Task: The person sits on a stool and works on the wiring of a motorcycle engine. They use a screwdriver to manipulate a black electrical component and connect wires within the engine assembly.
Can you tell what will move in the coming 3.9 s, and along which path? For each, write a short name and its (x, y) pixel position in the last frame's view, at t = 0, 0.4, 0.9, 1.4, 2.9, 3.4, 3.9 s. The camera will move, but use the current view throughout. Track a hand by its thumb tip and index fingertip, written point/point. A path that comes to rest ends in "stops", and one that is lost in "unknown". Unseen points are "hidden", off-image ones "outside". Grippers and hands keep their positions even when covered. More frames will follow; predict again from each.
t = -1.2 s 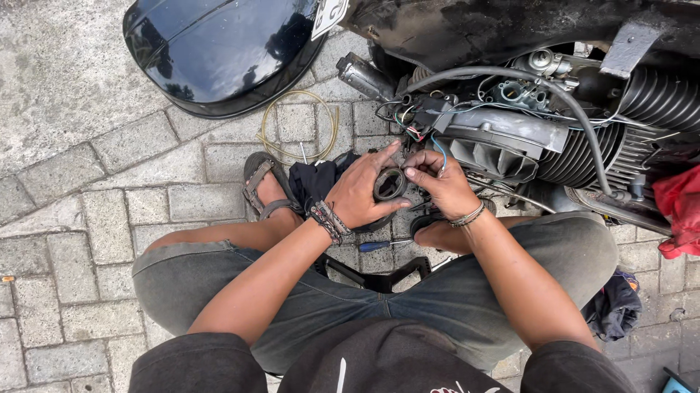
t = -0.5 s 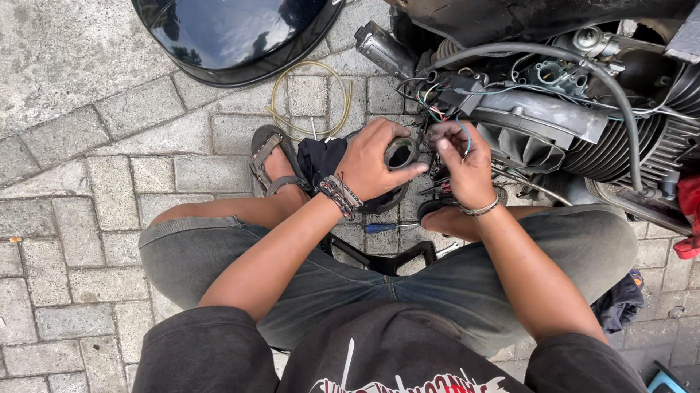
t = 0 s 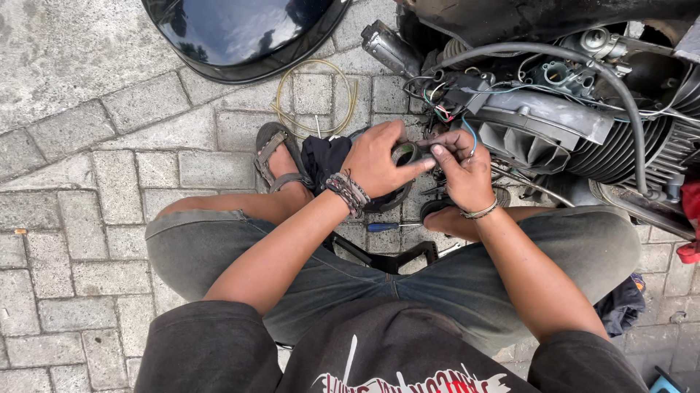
roll of black electrical tape: (404, 154) (413, 152) (392, 145) (383, 146) (384, 167) (404, 167) hidden
left hand: (432, 161)/(408, 139) (434, 168)/(431, 129) (407, 151)/(400, 140) (395, 150)/(388, 151) (390, 169)/(391, 167) (398, 168)/(390, 170) (347, 153)/(344, 157)
right hand: (435, 146)/(431, 141) (441, 140)/(436, 137) (451, 136)/(444, 138) (446, 141)/(440, 143) (392, 178)/(390, 153) (404, 176)/(405, 175) (414, 180)/(414, 179)

